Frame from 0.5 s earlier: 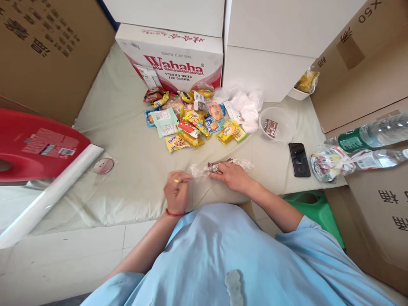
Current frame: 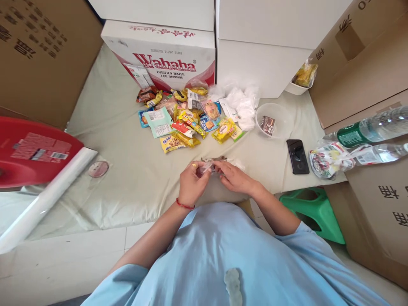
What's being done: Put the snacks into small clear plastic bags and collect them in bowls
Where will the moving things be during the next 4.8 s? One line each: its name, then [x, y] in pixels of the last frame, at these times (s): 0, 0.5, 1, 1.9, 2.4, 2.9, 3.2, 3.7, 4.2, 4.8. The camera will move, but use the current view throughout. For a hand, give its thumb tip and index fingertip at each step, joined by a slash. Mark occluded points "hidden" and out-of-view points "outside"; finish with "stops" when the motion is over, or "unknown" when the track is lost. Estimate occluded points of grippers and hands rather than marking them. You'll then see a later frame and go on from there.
brown snack packet: [215, 165] [219, 165] [207, 160] [277, 114] [267, 130] [262, 130] [256, 131] stops
clear plastic bag: [217, 165] [222, 166] [205, 161] [274, 113] [266, 129] [261, 130] [256, 131] stops
clear plastic bag: hidden hidden hidden hidden hidden [242, 110] [245, 107] [208, 168] [206, 167] [227, 166]
left hand: [208, 170]/[207, 167] [215, 178]/[220, 161] [216, 182]/[220, 172] [183, 194]/[189, 186] [183, 193]/[188, 186] [184, 194]/[189, 186] [177, 194]/[183, 188] [204, 169]/[203, 172] [199, 166]/[200, 174] [193, 167]/[194, 174]
right hand: [223, 176]/[209, 164] [237, 170]/[238, 167] [211, 156]/[212, 155] [289, 110]/[290, 111] [274, 121]/[271, 121] [244, 112]/[247, 103] [252, 104]/[250, 105] [215, 163]/[216, 163] [214, 176]/[211, 168] [241, 152]/[243, 155]

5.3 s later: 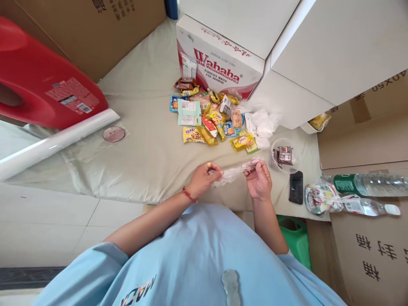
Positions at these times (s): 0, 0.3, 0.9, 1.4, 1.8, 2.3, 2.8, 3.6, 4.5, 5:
clear plastic bag: [235, 172] [230, 179] [243, 163] [226, 154] [217, 153] [204, 155] [208, 162] [237, 177] [218, 173] [217, 180]
left hand: [226, 173]/[220, 174] [204, 195]/[206, 194] [224, 176]/[221, 167] [223, 164]/[219, 165] [215, 165]/[210, 166] [199, 163]/[194, 166] [181, 159]/[174, 162] [220, 174]/[217, 176] [186, 157]/[183, 159] [186, 175]/[186, 165]
right hand: [256, 163]/[254, 165] [256, 161]/[254, 163] [250, 156]/[245, 150] [234, 163]/[230, 152] [225, 164]/[227, 161] [218, 164]/[223, 157] [237, 161]/[236, 166] [237, 168]/[238, 174] [246, 172]/[247, 170] [210, 199]/[213, 182]

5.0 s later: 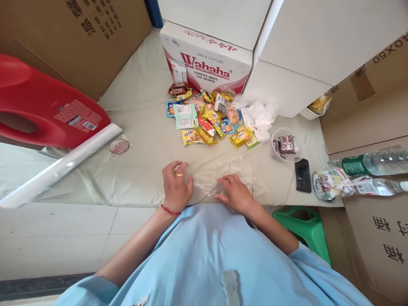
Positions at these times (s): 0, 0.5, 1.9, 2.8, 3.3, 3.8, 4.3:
clear plastic bag: [220, 177] [228, 176] [228, 179] [222, 176] stops
pink snack packet: [233, 115] [233, 115] [233, 115] [234, 115] [231, 135] [216, 171] [219, 172]
left hand: [190, 176]/[189, 166] [237, 184]/[238, 182] [210, 188]/[208, 168] [209, 184]/[207, 166] [208, 183]/[205, 165] stops

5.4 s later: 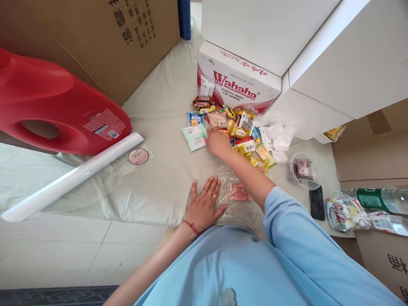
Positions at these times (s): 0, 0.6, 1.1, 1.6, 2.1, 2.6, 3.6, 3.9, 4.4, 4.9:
clear plastic bag: [240, 201] [240, 201] [240, 201] [240, 201] [240, 201] [240, 201] [245, 201] [242, 193] stops
yellow snack packet with dark stripe: hidden [220, 143] [251, 192] [240, 194] [239, 195] [239, 197] [245, 200] [245, 200] [247, 198] [244, 197]
mint green snack packet: [195, 137] [176, 149] stops
right hand: [206, 138]/[207, 134] [224, 149]/[225, 139] [251, 183]/[253, 192] [240, 203]/[237, 186] [239, 203]/[236, 187] [239, 207]/[236, 188] [261, 230]/[256, 226] [264, 199]/[262, 204] [267, 197]/[265, 200] [243, 180]/[242, 170]

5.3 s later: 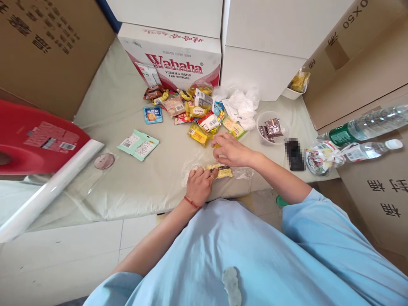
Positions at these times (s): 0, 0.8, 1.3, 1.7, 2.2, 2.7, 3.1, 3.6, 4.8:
clear plastic bag: [218, 172] [218, 171] [211, 170] [213, 171] [219, 168] [223, 168] [225, 168] [223, 167] [272, 125]
yellow snack packet with dark stripe: [221, 171] [216, 171] [215, 170] [215, 170] [219, 168] [217, 168] [217, 167] [217, 167] [272, 122]
left hand: [212, 176]/[218, 171] [197, 166]/[201, 162] [190, 174]/[190, 163] [199, 172]/[193, 168] [213, 174]/[215, 169] [218, 182]/[223, 172] [215, 181]/[223, 173] [216, 181]/[224, 173] [184, 181]/[188, 178]
right hand: [216, 158]/[217, 159] [222, 181]/[216, 184] [221, 181]/[213, 183] [218, 181]/[211, 179] [224, 175]/[218, 169] [236, 164]/[238, 164] [241, 170]/[244, 164] [238, 158]/[239, 156] [282, 121]/[277, 116]

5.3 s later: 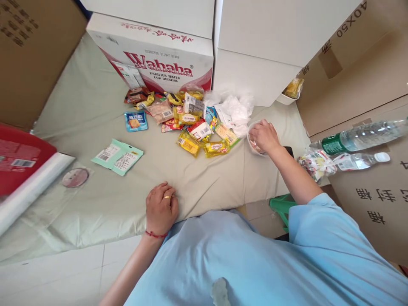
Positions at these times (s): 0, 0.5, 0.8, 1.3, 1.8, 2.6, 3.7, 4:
clear plastic bag: hidden [238, 116] [229, 146] [186, 177] [201, 175] [201, 185] [199, 178] [212, 182]
left hand: [173, 195]/[176, 192] [173, 197]/[177, 193] [169, 198]/[169, 194] [180, 172]/[177, 172] [186, 180]/[179, 168] [184, 176]/[185, 181] [195, 163]/[193, 161] [177, 170]/[178, 173]
right hand: [251, 132]/[251, 135] [235, 132]/[235, 136] [235, 138]/[236, 139] [210, 184]/[217, 187] [214, 166]/[218, 167] [209, 171]/[214, 173] [222, 185]/[219, 191] [247, 179]/[242, 182]

